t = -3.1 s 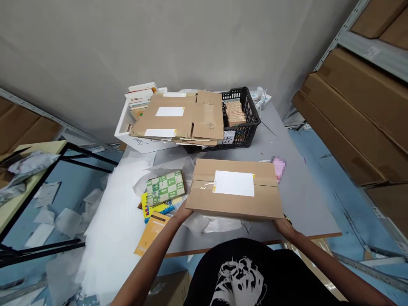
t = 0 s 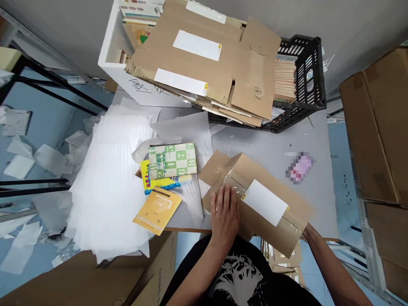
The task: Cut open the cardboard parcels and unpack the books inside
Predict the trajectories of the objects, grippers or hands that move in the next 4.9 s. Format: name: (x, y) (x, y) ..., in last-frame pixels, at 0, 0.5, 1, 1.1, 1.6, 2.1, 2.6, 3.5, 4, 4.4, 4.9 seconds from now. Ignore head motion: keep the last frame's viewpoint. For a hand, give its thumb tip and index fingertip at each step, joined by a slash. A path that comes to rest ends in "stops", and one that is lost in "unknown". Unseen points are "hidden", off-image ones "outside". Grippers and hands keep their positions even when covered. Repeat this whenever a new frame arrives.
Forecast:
cardboard box with white label: (258, 204) (261, 196) (263, 192) (264, 192) (270, 185) (269, 184) (267, 183) (272, 186) (275, 188) (272, 190) (290, 207)
yellow and black utility knife: hidden (322, 255) (341, 262) (337, 254) (330, 217) (324, 211) (332, 215) (324, 228) (342, 232) (291, 163) (329, 220)
left hand: (234, 204)/(233, 187) (244, 208)/(237, 182) (262, 224)/(283, 202) (261, 224)/(281, 202) (270, 211)/(284, 189) unknown
right hand: (287, 211)/(288, 212) (322, 241)/(317, 242) (346, 258)/(330, 242) (341, 253)/(330, 235) (332, 232)/(336, 211) (325, 237)/(335, 207) (338, 249)/(341, 208) (336, 265)/(327, 220) (348, 233)/(335, 224) (297, 162)/(290, 161) (332, 216)/(326, 220)

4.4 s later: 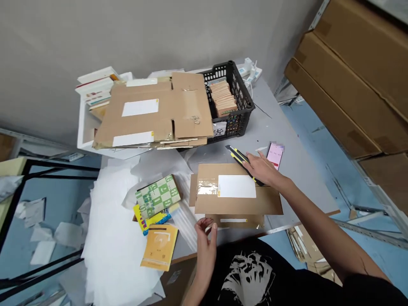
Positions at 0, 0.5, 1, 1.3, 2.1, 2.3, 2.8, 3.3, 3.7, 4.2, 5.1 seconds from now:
cardboard box with white label: (236, 192) (250, 202) (254, 211) (227, 216) (236, 211) (236, 211) (236, 212) stops
yellow and black utility knife: (244, 163) (284, 202) (282, 260) (267, 258) (286, 193) (285, 194) (285, 190) (285, 195) (289, 204) (293, 209) (281, 219)
left hand: (212, 223)/(205, 216) (234, 206)/(212, 191) (251, 196)/(237, 162) (231, 186)/(231, 169) (230, 194)/(229, 181) (230, 194)/(229, 181) (230, 194)/(228, 181) (229, 194)/(227, 182) (230, 193)/(227, 182) (230, 194)/(227, 182) (229, 190)/(225, 178)
right hand: (245, 162)/(245, 162) (283, 198)/(285, 202) (285, 258)/(264, 239) (267, 246)/(247, 232) (296, 210)/(284, 193) (296, 210)/(284, 193) (303, 209)/(285, 189) (316, 221)/(287, 193) (317, 233)/(288, 200) (322, 237)/(290, 206) (283, 222)/(282, 204)

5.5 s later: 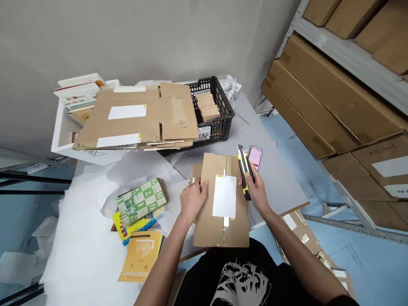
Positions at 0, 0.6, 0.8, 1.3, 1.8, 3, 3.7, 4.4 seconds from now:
yellow and black utility knife: (245, 172) (225, 171) (226, 177) (239, 228) (278, 223) (149, 208) stops
left hand: (207, 184)/(202, 182) (210, 187)/(204, 180) (211, 187)/(203, 180) (210, 187)/(204, 180) (210, 187)/(202, 181) (218, 225)/(214, 213) (230, 206)/(216, 190) (201, 202)/(202, 195)
right hand: (246, 175)/(245, 162) (234, 182)/(228, 167) (235, 190)/(227, 172) (255, 247)/(241, 223) (280, 237)/(277, 215) (161, 201)/(157, 191) (236, 200)/(247, 184) (266, 190)/(262, 186)

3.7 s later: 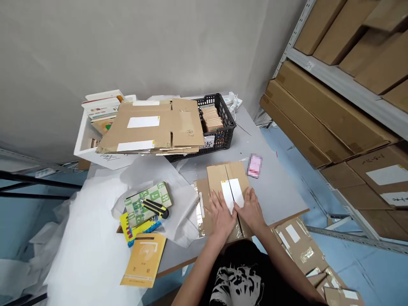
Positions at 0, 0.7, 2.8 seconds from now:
cardboard box with white label: (228, 197) (232, 200) (243, 199)
left hand: (232, 207)/(219, 192) (205, 201)/(206, 196) unknown
right hand: (237, 202)/(248, 188) (265, 192)/(261, 189) (292, 226)/(285, 231)

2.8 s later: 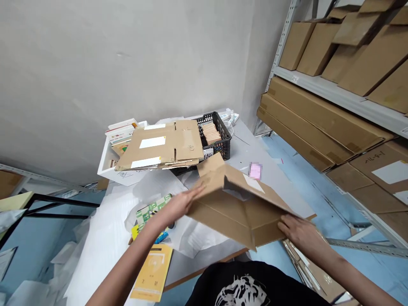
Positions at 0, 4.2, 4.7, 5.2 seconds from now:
cardboard box with white label: (241, 204) (197, 147) (187, 171) hidden
stack of flattened cardboard boxes: (162, 145) (13, 87) (183, 138) (195, 146)
right hand: (288, 228)/(282, 233) (225, 143)/(226, 144) (226, 137)/(224, 143) (217, 146)/(227, 137)

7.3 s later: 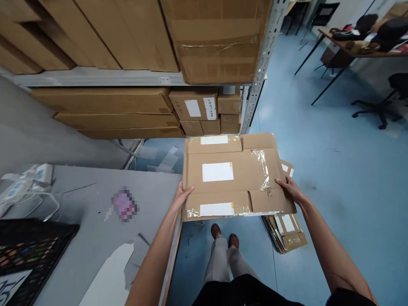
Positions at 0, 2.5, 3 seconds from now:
left hand: (195, 186)/(189, 183) (227, 178)/(222, 177) (227, 175)/(224, 174)
right hand: (275, 179)/(275, 177) (251, 177)/(253, 178) unknown

